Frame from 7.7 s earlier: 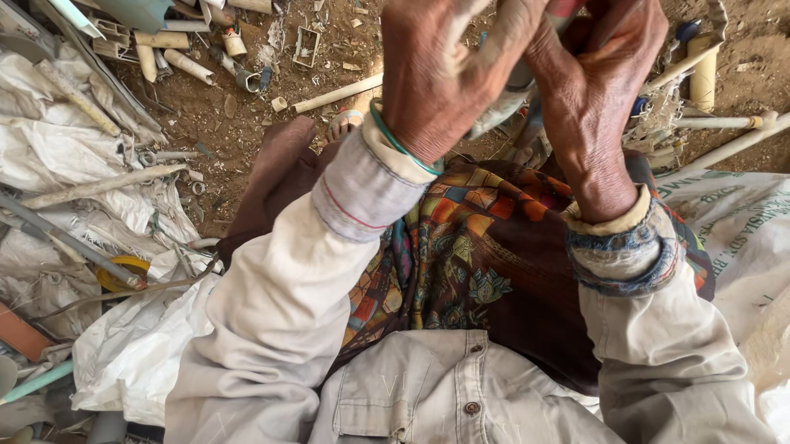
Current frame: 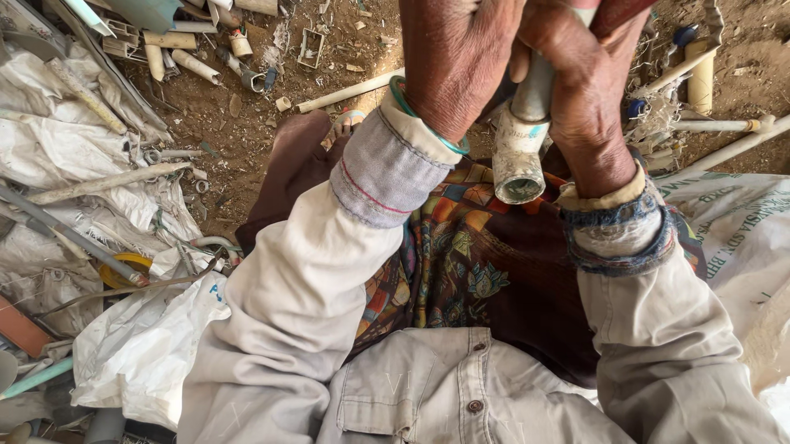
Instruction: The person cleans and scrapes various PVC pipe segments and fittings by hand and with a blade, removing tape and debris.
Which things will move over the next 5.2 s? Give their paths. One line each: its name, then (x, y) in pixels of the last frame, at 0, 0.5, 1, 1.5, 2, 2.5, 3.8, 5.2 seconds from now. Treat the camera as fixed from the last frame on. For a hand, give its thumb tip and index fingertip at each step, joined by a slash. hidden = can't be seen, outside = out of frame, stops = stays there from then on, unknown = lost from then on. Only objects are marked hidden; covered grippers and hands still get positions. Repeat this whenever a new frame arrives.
grey PVC pipe with white elbow: (533, 96) (541, 91) (505, 61) (530, 24) (528, 57) (532, 47) (548, 83) (544, 73)
long red metal blade: (607, 22) (614, 17) (561, 15) (559, 15) (612, 10) (591, 10) (618, 54) (632, 24)
red tape: hidden hidden hidden hidden hidden outside (560, 17) (547, 15)
right hand: (541, 24)/outside (564, 7)/(540, 31) outside/(517, 2) (513, 16)/outside outside/(527, 12) (509, 26)/(519, 25) (570, 61)/(538, 38) outside/(538, 43)

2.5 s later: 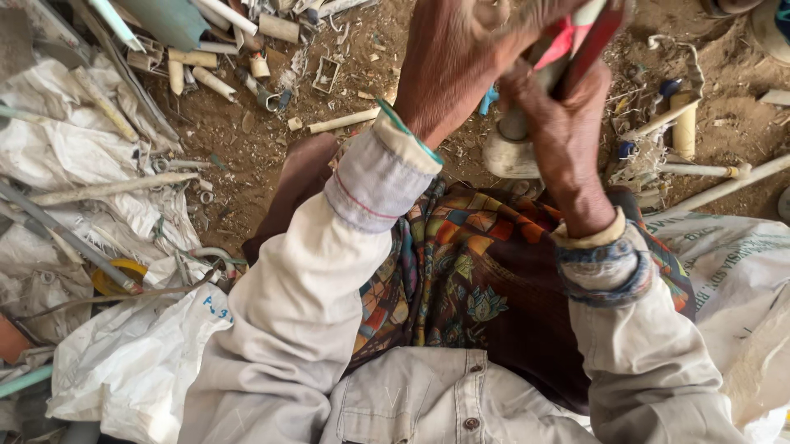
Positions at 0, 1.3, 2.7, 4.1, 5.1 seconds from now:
grey PVC pipe with white elbow: (533, 84) (548, 116) (545, 106) (578, 172) (589, 189)
long red metal blade: (585, 55) (609, 93) (621, 70) (676, 134) (695, 142)
red tape: (563, 41) (561, 60) (549, 58) (583, 106) (590, 124)
left hand: (547, 11)/outside (549, 45)/(544, 66) (560, 25)/(561, 57) (544, 95)/(541, 137) (538, 98)/(533, 151)
right hand: (513, 65)/(521, 65) (569, 98)/(539, 77) (609, 47)/(539, 81) (685, 109)/(557, 171) (690, 133)/(605, 102)

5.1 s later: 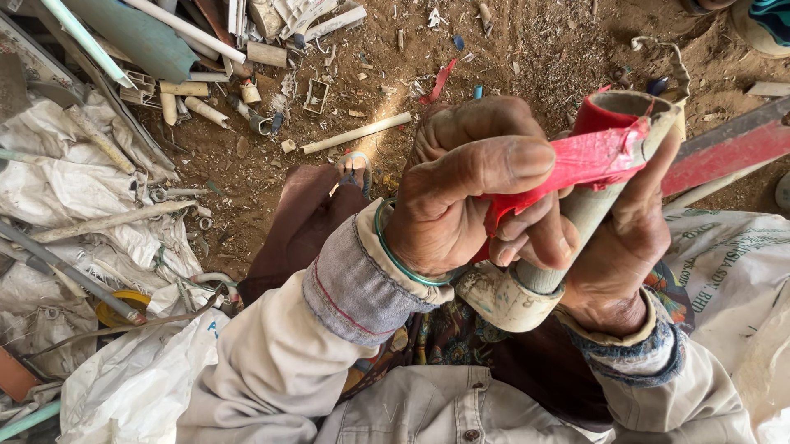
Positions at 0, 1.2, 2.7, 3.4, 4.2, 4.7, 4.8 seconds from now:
grey PVC pipe with white elbow: (580, 212) (557, 128) (552, 139) (546, 124) (553, 86) (561, 100) (585, 119)
long red metal blade: (685, 166) (621, 128) (651, 99) (655, 59) (604, 84) (634, 82) (663, 116)
red tape: (578, 158) (540, 92) (554, 99) (545, 64) (519, 99) (545, 109) (561, 144)
left hand: (520, 148)/(518, 198) (580, 128)/(538, 66) (564, 32)/(573, 84) (526, 25)/(560, 19) (528, 73)/(545, 83) (560, 66)/(564, 92) (573, 133)/(591, 129)
right hand: (680, 155)/(593, 127) (592, 111)/(572, 75) (642, 76)/(551, 90) (638, 69)/(536, 93) (542, 111)/(552, 50) (613, 70)/(583, 78) (626, 114)/(606, 94)

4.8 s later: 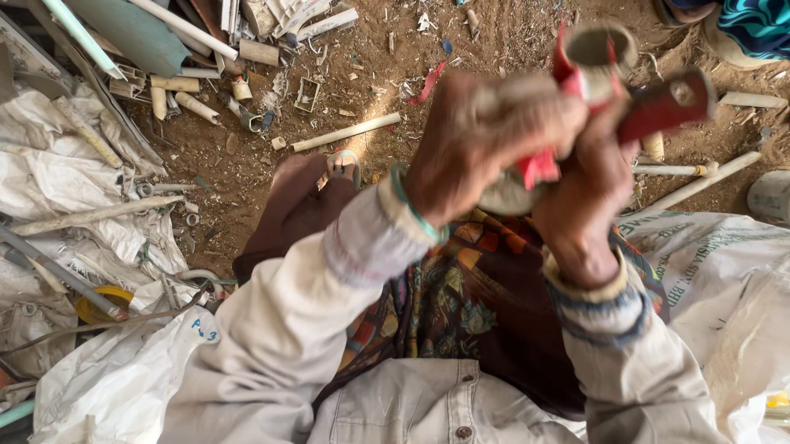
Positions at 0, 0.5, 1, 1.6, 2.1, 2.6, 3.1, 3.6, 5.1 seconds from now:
grey PVC pipe with white elbow: (570, 121) (569, 163) (548, 179) (528, 137) (558, 149) (479, 255) (507, 261) (494, 135) (580, 154)
long red metal blade: (642, 117) (660, 144) (634, 144) (592, 98) (667, 138) (637, 405) (604, 393) (645, 263) (623, 218)
red tape: (549, 142) (546, 172) (528, 169) (512, 93) (565, 107) (475, 162) (528, 191) (525, 70) (618, 122)
left hand: (561, 126)/(577, 125) (539, 149)/(570, 162) (510, 145)/(530, 159) (439, 50)/(477, 67) (553, 217)/(534, 120) (496, 306)/(487, 282) (523, 271)/(520, 260) (516, 141)/(506, 137) (600, 160)/(598, 161)
right hand: (608, 116)/(590, 98) (629, 160)/(564, 148) (612, 147)/(555, 133) (570, 77)/(521, 91) (646, 115)/(600, 100) outside/(633, 316) (646, 387)/(588, 336) (634, 275)/(618, 268) (616, 212)/(593, 208)

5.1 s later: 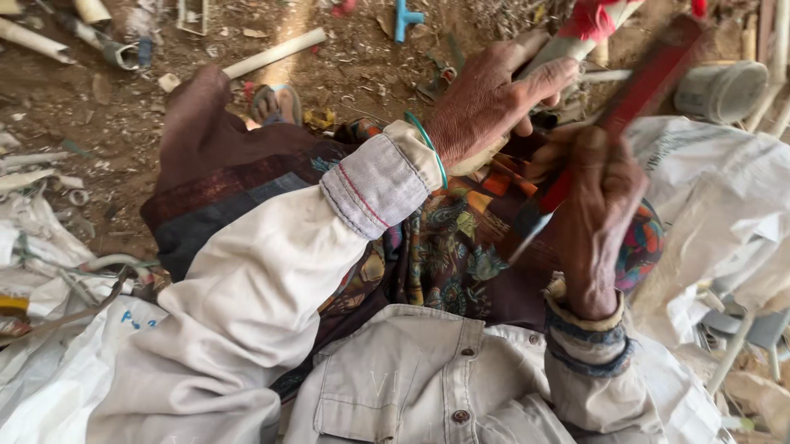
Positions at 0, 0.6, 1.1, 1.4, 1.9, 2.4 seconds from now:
grey PVC pipe with white elbow: (546, 64) (526, 69) (510, 78) (499, 78) (493, 60) (487, 42)
long red metal blade: (599, 136) (595, 113) (569, 116) (550, 110) (546, 109) (532, 130)
red tape: (590, 17) (564, 28) (540, 41) (524, 43) (513, 34) hidden
left hand: (573, 67)/(562, 72) (562, 67)/(551, 63) (534, 78)/(515, 90) (522, 81)/(500, 77) (517, 61)/(497, 52) (506, 41)/(488, 38)
right hand: (593, 128)/(561, 129) (590, 127)/(605, 92) (568, 132)/(578, 99) (549, 137)/(568, 103) (549, 113)/(552, 73) (539, 100)/(517, 69)

